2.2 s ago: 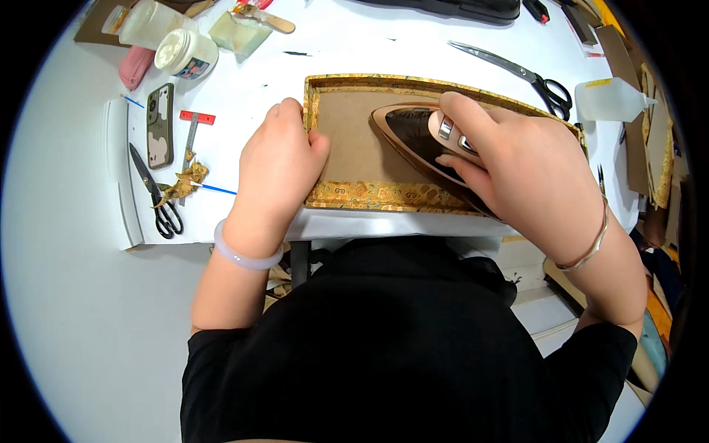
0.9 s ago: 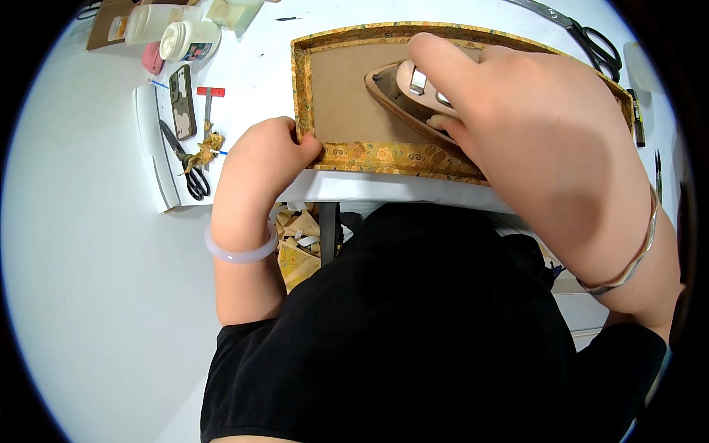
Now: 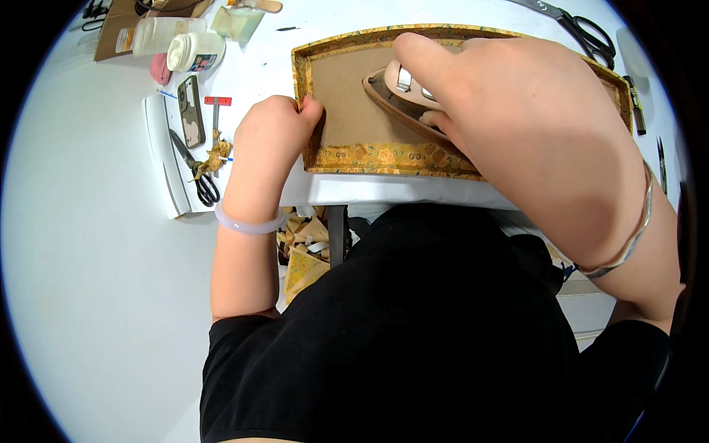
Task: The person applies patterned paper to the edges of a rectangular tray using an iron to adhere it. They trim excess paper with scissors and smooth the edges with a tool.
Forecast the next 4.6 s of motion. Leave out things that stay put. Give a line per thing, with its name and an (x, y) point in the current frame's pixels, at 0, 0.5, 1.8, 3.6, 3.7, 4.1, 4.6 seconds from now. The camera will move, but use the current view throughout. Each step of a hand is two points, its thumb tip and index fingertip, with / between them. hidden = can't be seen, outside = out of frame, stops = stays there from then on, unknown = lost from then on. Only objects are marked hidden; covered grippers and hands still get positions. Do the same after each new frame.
black and copper iron: (421, 106) (421, 107) (456, 33) hidden hidden hidden hidden
left hand: (309, 101)/(292, 131) (307, 100)/(291, 116) (238, 181)/(246, 207) (325, 174)/(322, 161) (336, 178)/(335, 164) (371, 172)/(366, 162) (368, 169)/(353, 162)
right hand: (455, 104)/(425, 62) (455, 104)/(432, 64) outside unknown

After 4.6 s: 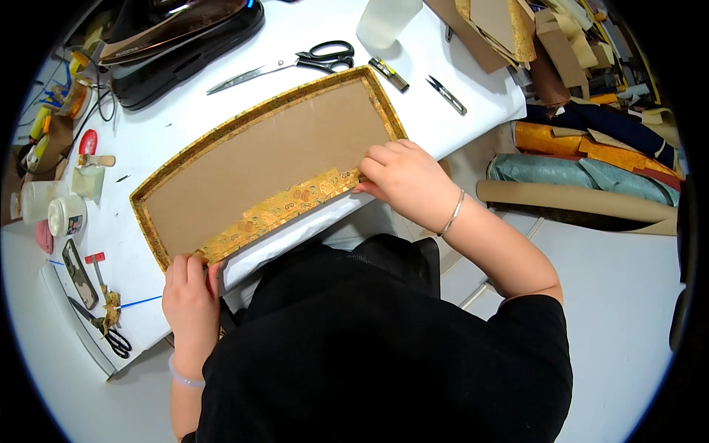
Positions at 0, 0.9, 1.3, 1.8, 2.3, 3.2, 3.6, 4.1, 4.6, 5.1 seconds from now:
rectangular tray with gold patterned edges: (271, 166) (263, 167) (260, 161) (231, 155) stops
left hand: (215, 264)/(202, 264) (212, 267)/(199, 258) (180, 256)/(151, 240) (139, 270)/(113, 253) (139, 350)/(154, 343) (294, 392)/(295, 383) (249, 379)/(247, 368) (237, 81)/(248, 59) (233, 152)/(239, 122) (231, 218)/(230, 189)
right hand: (361, 191)/(372, 175) (368, 94)/(369, 82) (376, 105)/(377, 103) (634, 83)/(607, 31) unknown

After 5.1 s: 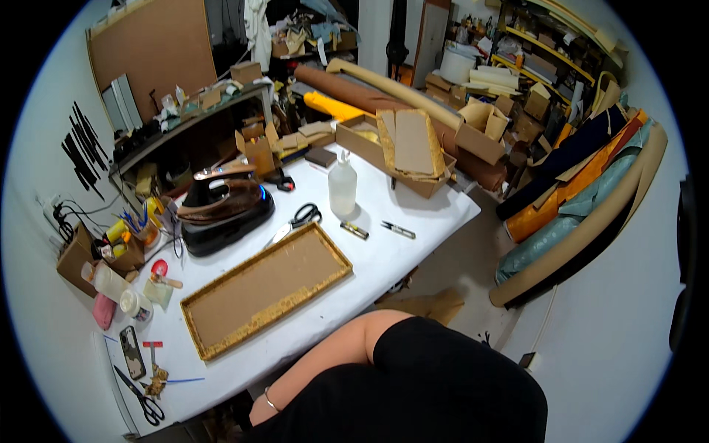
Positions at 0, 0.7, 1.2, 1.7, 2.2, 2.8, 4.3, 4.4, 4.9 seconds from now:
black mesh waist bag: hidden hidden (384, 374) (371, 378) (372, 369) (350, 312) (326, 372) stops
left hand: (268, 325)/(268, 309) (269, 412)/(265, 397) (248, 399)/(251, 377) (169, 364)/(189, 362) (183, 412)/(189, 412) (146, 386)/(150, 375) (320, 397)/(325, 386) (315, 393)/(316, 386) (327, 398)/(320, 393)
right hand: (271, 433)/(265, 431) (269, 424)/(263, 419) (390, 375)/(387, 344) (401, 399)/(395, 352) (407, 389)/(392, 347) (387, 310)/(373, 287) (346, 392)/(348, 384) (346, 392)/(346, 382) (349, 386)/(344, 381)

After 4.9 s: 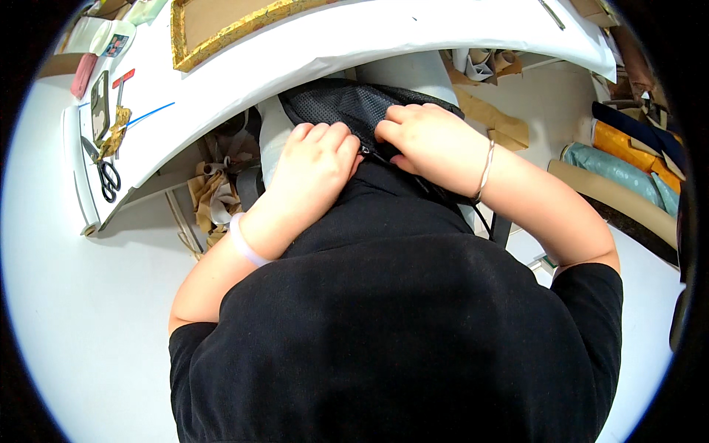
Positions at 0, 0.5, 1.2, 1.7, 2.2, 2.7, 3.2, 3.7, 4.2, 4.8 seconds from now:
black mesh waist bag: (363, 115) (364, 115) (370, 111) (368, 107) (360, 104) (365, 105) (373, 99) (376, 106) (381, 108) (388, 92)
gray rectangular power bank: hidden (386, 115) (386, 115) (386, 115) (386, 115) (386, 115) (404, 118) (392, 106) (392, 106) (400, 110)
small black device with cables: hidden (332, 127) (339, 134) (332, 143) (321, 147) (341, 136) (339, 135) (337, 135) (352, 127) hidden
left hand: (357, 160)/(349, 149) (275, 119)/(271, 114) (341, 157)/(339, 118) (312, 165)/(332, 126) (307, 167)/(323, 124) (342, 150)/(344, 115) (391, 132)/(406, 107) (338, 156)/(349, 118) (351, 141)/(367, 105) (375, 135)/(393, 93)
right hand: (398, 153)/(393, 141) (434, 122)/(430, 112) (429, 94)/(426, 86) (419, 117)/(408, 104) (385, 130)/(381, 124) (402, 132)/(411, 118) (436, 124)/(427, 109) (403, 128)/(401, 120) (429, 126)/(428, 114) (415, 115)/(415, 100)

